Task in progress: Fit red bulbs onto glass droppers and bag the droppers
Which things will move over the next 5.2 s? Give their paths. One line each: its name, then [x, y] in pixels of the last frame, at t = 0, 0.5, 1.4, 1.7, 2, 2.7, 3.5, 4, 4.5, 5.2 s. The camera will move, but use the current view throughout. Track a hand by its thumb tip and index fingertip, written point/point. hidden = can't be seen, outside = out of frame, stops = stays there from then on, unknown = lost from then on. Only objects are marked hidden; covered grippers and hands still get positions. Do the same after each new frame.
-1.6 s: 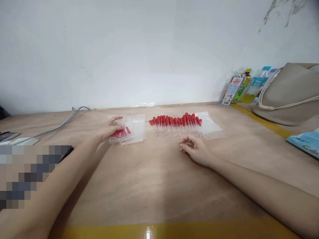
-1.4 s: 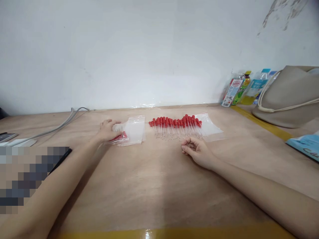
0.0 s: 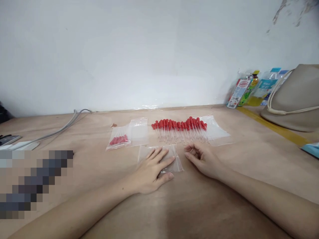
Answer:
clear zip bag: [160, 159] [161, 160] [162, 158] [161, 157] [160, 158] [169, 159] stops
glass dropper with red bulb: hidden [173, 129] [189, 147] [179, 153] [174, 160] [175, 160] [169, 166] stops
glass dropper with red bulb: hidden hidden hidden hidden hidden hidden hidden [176, 130] [196, 138] [182, 153]
left hand: [169, 176]/[174, 157] [166, 172]/[168, 166] [166, 169]/[172, 158] [166, 168]/[173, 153] [167, 169]/[174, 155] [161, 170]/[169, 156] [162, 171]/[167, 161] [161, 168]/[167, 163] [161, 168]/[169, 159] [162, 168]/[170, 153]
right hand: [187, 152]/[185, 150] [168, 121]/[170, 120] [195, 134]/[199, 136] [190, 149]/[191, 146] [187, 161]/[188, 155] [186, 160]/[188, 155] [185, 138]/[185, 137] [174, 128]/[175, 120] [195, 130]/[199, 120] [187, 153]/[190, 151]

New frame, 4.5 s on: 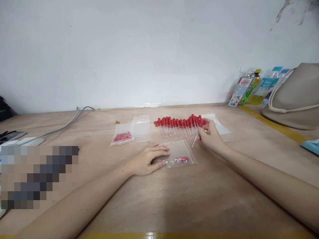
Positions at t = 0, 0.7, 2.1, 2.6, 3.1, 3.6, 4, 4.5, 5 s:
glass dropper with red bulb: [198, 135] [184, 149] [172, 158] stops
glass dropper with red bulb: hidden hidden [174, 125] [200, 135] [180, 151] [173, 155] stops
glass dropper with red bulb: hidden hidden hidden hidden hidden hidden [181, 128] [184, 123] [196, 139]
left hand: [165, 164]/[172, 155] [165, 163]/[173, 149] [165, 164]/[173, 154] [165, 164]/[172, 153] [165, 164]/[172, 148] [165, 165]/[173, 151] stops
right hand: [197, 127]/[201, 118] [189, 150]/[192, 147] [169, 117]/[170, 118] [203, 121]/[209, 122] [188, 150]/[191, 148] [186, 151]/[189, 154] [179, 123]/[179, 124] [183, 114]/[184, 112] [203, 131]/[207, 130]

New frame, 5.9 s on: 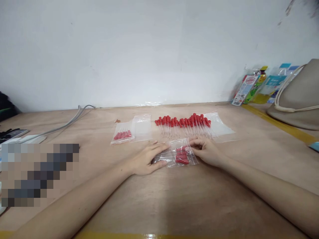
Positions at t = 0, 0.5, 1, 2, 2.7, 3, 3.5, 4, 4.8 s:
clear zip bag: [174, 153] [175, 154] [175, 154] [175, 154] [175, 154] [175, 154] [175, 154] [176, 142] [132, 133]
glass dropper with red bulb: [173, 161] [173, 161] [173, 161] [173, 161] [173, 161] [173, 161] [173, 161] [177, 148] hidden
glass dropper with red bulb: [173, 158] [173, 158] [173, 158] [173, 158] [173, 158] [173, 158] [173, 158] [177, 145] hidden
glass dropper with red bulb: [173, 155] [173, 155] [173, 155] [173, 155] [173, 155] [173, 155] [173, 155] [177, 142] hidden
glass dropper with red bulb: [174, 152] [172, 152] [172, 152] [172, 152] [172, 152] [172, 152] [172, 152] [177, 139] hidden
glass dropper with red bulb: hidden [180, 128] [178, 125] [182, 146] [171, 149] [171, 149] [171, 149] [176, 136] hidden
left hand: [166, 163]/[172, 145] [166, 164]/[172, 149] [165, 165]/[172, 150] [166, 164]/[172, 146] [166, 163]/[173, 146] [166, 164]/[174, 147] [166, 164]/[173, 149] [155, 140]/[155, 134] [136, 128]/[133, 120]
right hand: [187, 148]/[187, 150] [180, 122]/[179, 123] [177, 113]/[178, 115] [191, 145]/[192, 143] [183, 144]/[185, 147] [186, 151]/[186, 152] [185, 144]/[188, 149] [190, 137]/[187, 134] [184, 157]/[178, 149]

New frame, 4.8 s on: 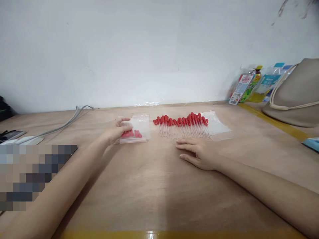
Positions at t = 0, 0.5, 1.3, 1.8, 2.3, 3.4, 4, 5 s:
clear zip bag: [130, 132] [123, 132] stops
clear zip bag: [141, 126] [140, 128] [161, 152] [165, 154] stops
glass dropper with red bulb: hidden hidden hidden hidden [182, 127] [184, 147] [180, 153] [169, 157]
left hand: [134, 127]/[131, 120] [144, 131]/[140, 129] [160, 159]/[167, 146] [160, 164]/[171, 154] [163, 169]/[172, 155] [164, 169]/[172, 150] [164, 169]/[174, 154] [164, 162]/[171, 151]
right hand: [182, 156]/[176, 148] [182, 156]/[173, 147] [182, 156]/[172, 149] [185, 124]/[186, 127] [181, 124]/[181, 123] [194, 149]/[187, 144] [187, 158]/[183, 156] [183, 158]/[183, 159]

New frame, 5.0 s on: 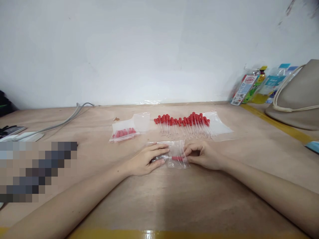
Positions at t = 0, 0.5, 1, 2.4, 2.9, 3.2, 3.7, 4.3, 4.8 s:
glass dropper with red bulb: hidden [182, 127] [181, 126] [174, 154] [168, 154] stops
glass dropper with red bulb: hidden hidden hidden hidden hidden [177, 128] [176, 126] [194, 138] [179, 149]
left hand: [164, 162]/[172, 150] [164, 161]/[161, 156] [162, 161]/[165, 154] [165, 162]/[172, 148] [165, 162]/[172, 149] unknown
right hand: [184, 159]/[184, 159] [181, 124]/[183, 126] [181, 125]/[182, 126] [184, 152]/[185, 151] [188, 140]/[186, 141] [175, 123]/[176, 125] [174, 120]/[175, 122] [197, 135]/[198, 132] [186, 150]/[184, 145]

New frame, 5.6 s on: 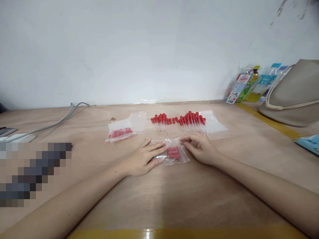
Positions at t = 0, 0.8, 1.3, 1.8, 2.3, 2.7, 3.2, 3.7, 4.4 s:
glass dropper with red bulb: hidden [174, 123] [194, 132] [187, 138] [176, 146] [173, 147] [171, 146] [169, 146] [168, 147]
right hand: [186, 142]/[181, 141] [176, 124]/[177, 118] [193, 130]/[199, 122] [192, 136]/[192, 132] [184, 146]/[181, 143] [182, 148]/[180, 147] [179, 143]/[178, 144] [177, 144]/[178, 144] [179, 148]/[179, 144]

